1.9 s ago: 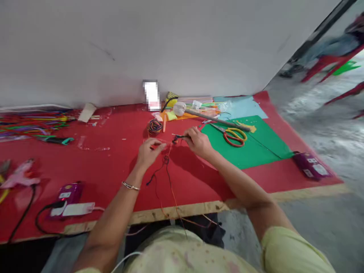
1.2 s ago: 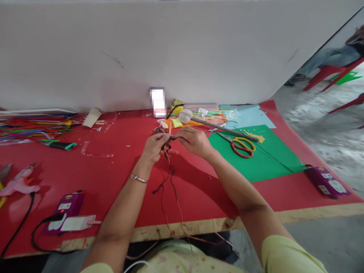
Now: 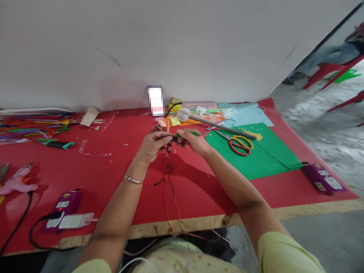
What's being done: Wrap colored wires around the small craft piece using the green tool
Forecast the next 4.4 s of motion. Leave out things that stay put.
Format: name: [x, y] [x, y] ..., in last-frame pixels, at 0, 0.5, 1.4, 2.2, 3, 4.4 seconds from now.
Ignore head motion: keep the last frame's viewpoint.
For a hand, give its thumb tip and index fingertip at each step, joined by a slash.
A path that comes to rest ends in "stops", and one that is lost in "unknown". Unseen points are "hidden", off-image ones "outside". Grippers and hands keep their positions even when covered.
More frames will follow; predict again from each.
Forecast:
small dark crocheted piece with trailing yarn: [174, 140] [175, 138] [174, 140] [178, 137] [182, 134] [176, 139]
left hand: [174, 138]/[172, 136] [173, 146]/[171, 140] [173, 139]/[171, 137] [176, 142]/[172, 140] [169, 141]/[169, 131] [169, 138]/[171, 123]
right hand: [177, 131]/[178, 141] [180, 129]/[181, 139] [178, 134]/[179, 144] [184, 131]/[183, 141] [189, 124]/[186, 136] [183, 132]/[181, 143]

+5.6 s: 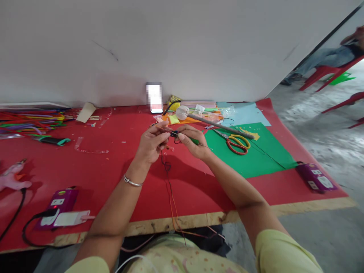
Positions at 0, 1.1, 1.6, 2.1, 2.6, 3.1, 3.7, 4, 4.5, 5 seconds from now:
right hand: [179, 136]/[175, 144] [183, 127]/[175, 136] [182, 128]/[174, 138] stops

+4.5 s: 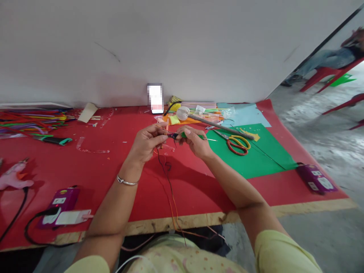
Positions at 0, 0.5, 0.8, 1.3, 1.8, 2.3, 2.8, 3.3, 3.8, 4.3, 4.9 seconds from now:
green-handled crochet hook: [193, 136] [192, 137] [191, 140] [189, 138] [193, 142] [183, 138] [189, 137] [194, 135] [193, 138] [195, 137] [189, 144]
left hand: [170, 138]/[168, 126] [170, 135]/[168, 129] [171, 135]/[167, 123] [167, 131]/[167, 127] [171, 134]/[167, 127] [173, 136]/[167, 126] [168, 134]/[163, 124] [172, 138]/[170, 123] [172, 136]/[168, 122] [170, 145]/[173, 135] [169, 137]/[169, 129]
right hand: [184, 130]/[177, 137] [182, 131]/[176, 140] [181, 133]/[174, 137] [179, 138]/[173, 137] [176, 138]/[175, 142] [182, 132]/[174, 137] [179, 138]/[172, 136] [184, 131]/[178, 136] [182, 130]/[177, 134] [185, 136]/[181, 143] [177, 140]/[173, 141]

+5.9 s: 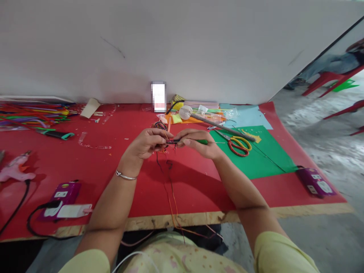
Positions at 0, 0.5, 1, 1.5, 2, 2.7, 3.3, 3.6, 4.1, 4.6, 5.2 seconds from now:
green-handled crochet hook: [197, 142] [208, 150] hidden outside [200, 249] [187, 222] [173, 208] [153, 140] [138, 129] [138, 129] [168, 162]
small dark crocheted piece with trailing yarn: [172, 142] [175, 143] [165, 190] [172, 178] [169, 180] [167, 173] [161, 170] [137, 151] [131, 143] [134, 143] [153, 165]
left hand: [166, 143]/[172, 138] [175, 142]/[172, 132] [160, 190]/[160, 169] [170, 178]/[168, 164] [169, 180]/[168, 165] [167, 173]/[162, 160] [159, 170]/[158, 158] [134, 147]/[132, 144] [127, 139]/[125, 139] [129, 140]/[127, 140] [151, 162]/[147, 157]
right hand: [183, 142]/[177, 148] [188, 138]/[180, 144] [182, 193]/[172, 189] [182, 180]/[176, 175] [183, 181]/[174, 173] [179, 170]/[168, 167] [170, 170]/[162, 169] [154, 131]/[155, 123] [155, 101]/[172, 96] [156, 102]/[170, 96] [159, 152]/[157, 159]

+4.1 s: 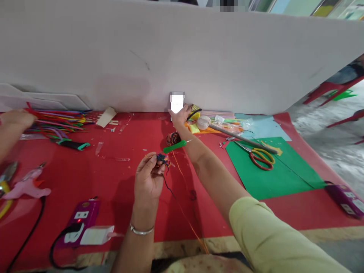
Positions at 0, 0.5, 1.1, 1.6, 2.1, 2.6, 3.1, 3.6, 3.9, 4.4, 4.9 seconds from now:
green-handled crochet hook: [175, 146] [175, 146] [223, 190] [249, 237] [239, 239] [252, 216] [255, 217] [269, 222] [269, 217] [269, 197] [256, 173]
small dark crocheted piece with trailing yarn: [161, 159] [164, 160] [194, 189] [204, 205] [205, 203] [206, 194] [206, 193] [210, 196] [210, 190] [214, 183] [217, 167]
left hand: [157, 156]/[153, 155] [160, 156]/[156, 156] [194, 185]/[186, 178] [208, 205]/[196, 190] [208, 198]/[197, 184] [207, 197]/[202, 182] [207, 197]/[203, 182] [208, 196]/[206, 184] [207, 188]/[205, 177] [211, 182]/[209, 173] [219, 168]/[211, 157]
right hand: [171, 111]/[187, 106] [172, 112]/[185, 106] [207, 176]/[194, 180] [218, 202]/[204, 206] [213, 208]/[200, 204] [219, 201]/[210, 197] [219, 203]/[211, 197] [227, 205]/[217, 203] [227, 201]/[218, 197] [232, 187]/[219, 189] [233, 163]/[217, 169]

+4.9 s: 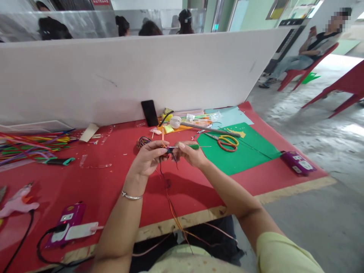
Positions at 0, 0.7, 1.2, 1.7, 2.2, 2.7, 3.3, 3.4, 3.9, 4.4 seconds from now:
green-handled crochet hook: [191, 147] [188, 137] stops
small dark crocheted piece with trailing yarn: [170, 151] [168, 140] [168, 140] [169, 140] [169, 139] stops
left hand: [169, 151]/[166, 144] [167, 140]/[166, 135] [167, 139]/[166, 134] [167, 139]/[165, 134] [169, 140]/[167, 134] [168, 137]/[168, 131] [168, 133]/[167, 131] [166, 133]/[166, 131] [166, 134]/[166, 125] [171, 136]/[167, 128]
right hand: [178, 145]/[174, 154] [175, 135]/[173, 145] [174, 136]/[173, 144] [178, 133]/[173, 143] [178, 133]/[173, 143] [178, 132]/[172, 138] [179, 130]/[173, 138] [180, 130]/[174, 139] [180, 130]/[174, 140] [178, 130]/[173, 136]

